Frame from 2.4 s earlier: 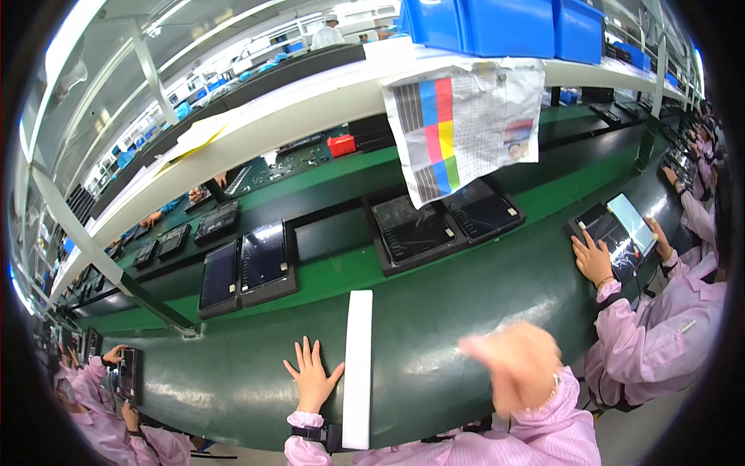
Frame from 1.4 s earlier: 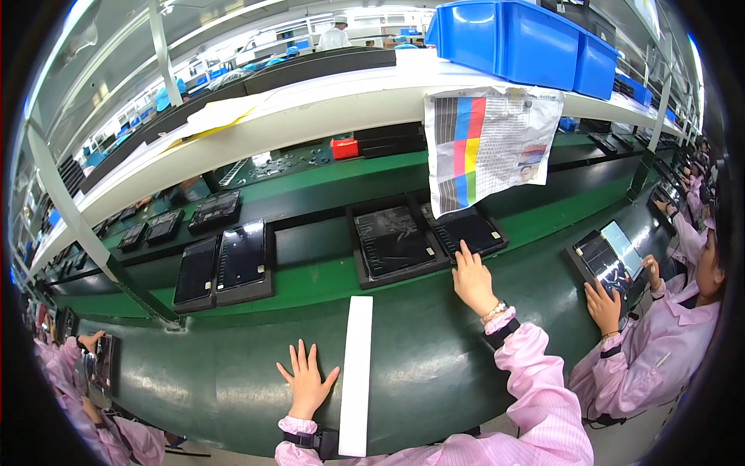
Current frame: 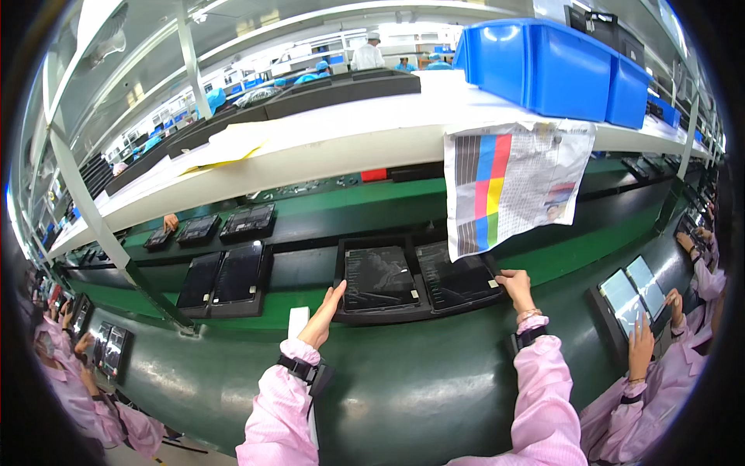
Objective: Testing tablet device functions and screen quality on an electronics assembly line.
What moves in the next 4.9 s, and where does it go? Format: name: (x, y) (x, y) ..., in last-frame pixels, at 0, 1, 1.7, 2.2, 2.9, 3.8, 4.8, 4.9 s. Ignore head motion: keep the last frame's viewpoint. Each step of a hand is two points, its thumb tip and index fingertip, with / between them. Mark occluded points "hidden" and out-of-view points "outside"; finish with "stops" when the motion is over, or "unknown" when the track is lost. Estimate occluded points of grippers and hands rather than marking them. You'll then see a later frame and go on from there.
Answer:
black foam tray: (418, 280) (409, 415) (440, 440) stops
black tablet: (378, 277) (368, 415) (369, 415) (369, 415) (369, 415) (406, 390) (459, 360) (460, 346)
black tablet: (455, 274) (453, 414) (502, 438) stops
left hand: (338, 294)/(331, 293) (341, 429)/(320, 401) (331, 439)/(311, 414) (312, 445)/(301, 425) outside/(310, 447) (328, 428)/(368, 422) (374, 395)/(409, 388) (380, 387)/(410, 372)
right hand: (498, 282)/(502, 276) (510, 418)/(511, 408) (468, 414)/(463, 387) (442, 425)/(433, 404) (410, 411)/(421, 392) (451, 406)/(450, 384) (507, 343)/(489, 346) (527, 326)/(498, 337)

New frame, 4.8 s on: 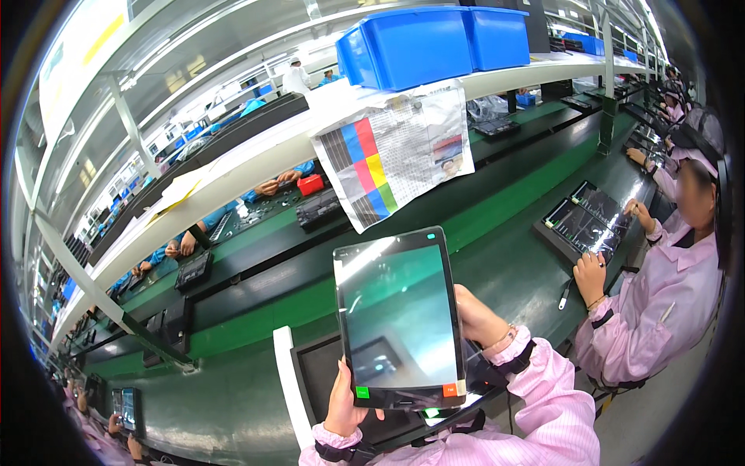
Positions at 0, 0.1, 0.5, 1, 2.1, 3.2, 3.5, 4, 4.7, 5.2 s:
black tablet: (398, 319) (390, 305) (383, 231) (393, 223) (388, 224) (407, 270) (402, 264) (402, 260) stops
left hand: (332, 365)/(363, 355) (330, 354)/(357, 338) (348, 296)/(357, 270) (385, 294)/(359, 254) (386, 300)/(358, 255) (386, 338)/(376, 316) (398, 366)/(386, 340) (390, 360)/(387, 346) (387, 355)/(389, 350) (387, 355)/(389, 352)
right hand: (432, 292)/(419, 300) (442, 273)/(418, 288) (453, 192)/(420, 200) (443, 184)/(419, 185) (439, 183)/(412, 190) (477, 236)/(447, 240) (481, 233)/(448, 250) (480, 229)/(445, 243) (478, 227)/(442, 239) (478, 228)/(443, 238)

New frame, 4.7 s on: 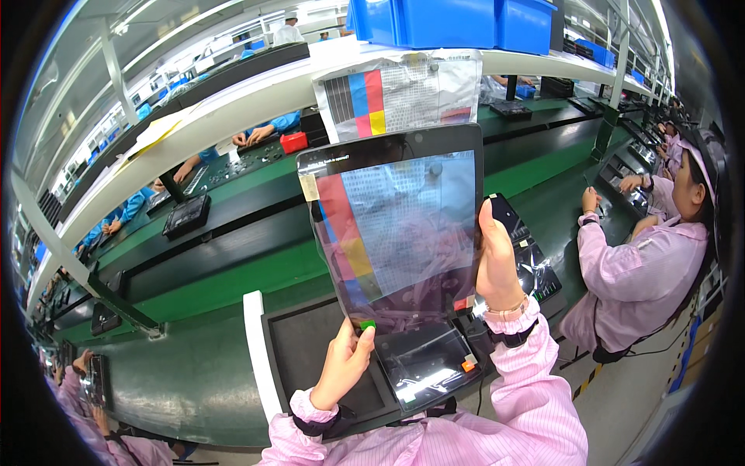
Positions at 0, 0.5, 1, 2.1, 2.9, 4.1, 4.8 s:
black tablet: (397, 227) (395, 229) (390, 259) (313, 354) (311, 360) stops
black tablet: (426, 359) (426, 359) (426, 359) (426, 359) (426, 359) (409, 341) (416, 342)
white foam strip: (261, 355) (261, 355) (261, 355) (263, 367) (239, 354) (335, 336) (335, 336)
left hand: (371, 333)/(372, 327) (371, 333)/(372, 329) (362, 326)/(351, 299) (270, 412)/(264, 393) (272, 415)/(255, 396) (329, 410)/(309, 394) (310, 414)/(284, 400)
right hand: (491, 204)/(449, 212) (490, 206)/(450, 211) (467, 232)/(433, 240) (337, 316)/(327, 321) (376, 325)/(365, 311) (469, 328)/(465, 323) (474, 316)/(464, 319)

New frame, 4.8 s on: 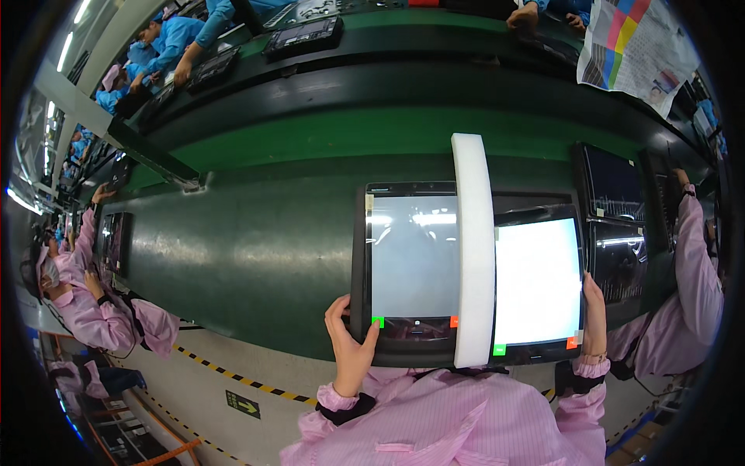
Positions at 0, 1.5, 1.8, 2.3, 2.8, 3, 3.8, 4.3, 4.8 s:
black tablet: (537, 283) (579, 281) (628, 298) (636, 310) (696, 226) (705, 163) (688, 122) (687, 119) (679, 200)
left hand: (376, 326)/(350, 302) (437, 342)/(443, 308) (490, 318)/(506, 284) (450, 302)/(472, 280) (521, 229)/(526, 185) (559, 153)/(563, 127) (591, 175)/(575, 97) (594, 174)/(577, 96) (574, 205)/(560, 162)
right hand: (589, 279)/(575, 275) (626, 298)/(615, 280) (650, 298)/(635, 273) (666, 263)/(676, 236) (673, 207)/(640, 178) (686, 152)/(657, 115) (669, 101)/(640, 75) (667, 97)/(639, 72) (665, 158)/(639, 140)

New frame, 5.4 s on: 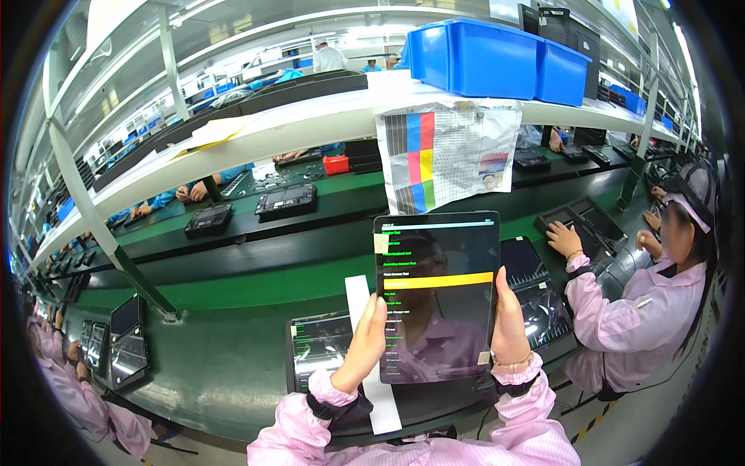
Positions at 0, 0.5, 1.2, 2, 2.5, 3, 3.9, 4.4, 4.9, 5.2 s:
black tablet: (436, 297) (445, 281) (447, 275) (445, 275) (444, 275) (445, 278) (442, 353) (436, 341) (416, 342) (416, 342)
white foam strip: (370, 355) (370, 355) (370, 355) (370, 355) (370, 355) (370, 355) (370, 355) (375, 353) (429, 328) (453, 352)
left hand: (377, 306)/(380, 294) (406, 375)/(400, 359) (398, 364)/(402, 355) (398, 362)/(401, 361) (400, 364)/(403, 358) (402, 367)/(403, 357) (392, 369)/(367, 336) (403, 404)/(393, 373) (453, 388)/(435, 356) (470, 388)/(467, 361)
right hand: (509, 273)/(478, 273) (541, 266)/(501, 266) (537, 260)/(502, 258) (535, 261)/(496, 261) (531, 264)/(500, 256) (535, 263)/(495, 262) (500, 320)/(478, 324) (471, 307)/(455, 318) (446, 346)/(456, 314) (469, 366)/(472, 338)

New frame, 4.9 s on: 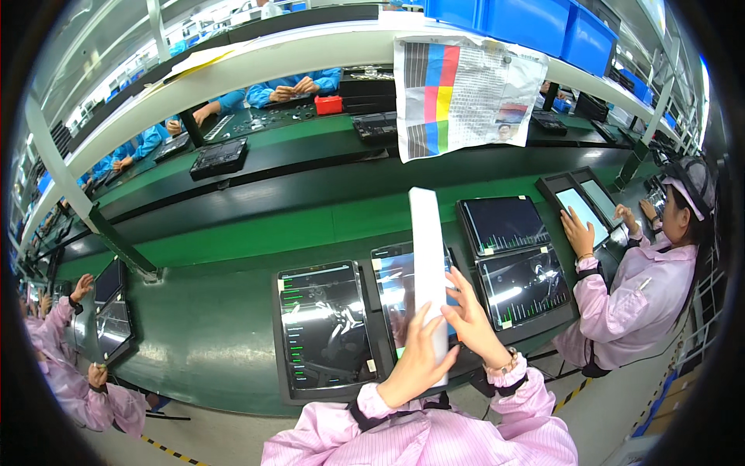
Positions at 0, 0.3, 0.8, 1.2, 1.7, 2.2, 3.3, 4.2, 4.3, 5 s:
black foam tray: (372, 320) (372, 320) (372, 320) (372, 320) (372, 320) (372, 320) (360, 312) (287, 220) (281, 211) (264, 207)
black tablet: (325, 329) (325, 329) (325, 329) (325, 329) (325, 329) (325, 329) (304, 319) (250, 219) (245, 213) (233, 209)
black tablet: (407, 301) (407, 301) (407, 301) (407, 301) (407, 301) (407, 301) (397, 293) (321, 202) (310, 193) (289, 195)
white foam strip: (430, 285) (454, 313) (466, 299) (465, 299) (465, 299) (469, 299) (453, 292) (421, 274) (404, 281) (368, 292)
left hand: (454, 353)/(438, 318) (472, 355)/(471, 325) (408, 390)/(413, 370) (397, 387)/(400, 372) (402, 384)/(395, 365) (398, 383)/(396, 368) (412, 383)/(397, 375) (305, 261)/(292, 255) (287, 252)/(275, 245) (265, 264)/(254, 253)
right hand: (448, 306)/(459, 271) (470, 329)/(473, 299) (483, 320)/(478, 301) (481, 320)/(475, 302) (482, 320)/(476, 302) (483, 319)/(477, 302) (454, 306)/(464, 281) (433, 331)/(440, 307) (416, 339)/(424, 316) (571, 279)/(575, 280)

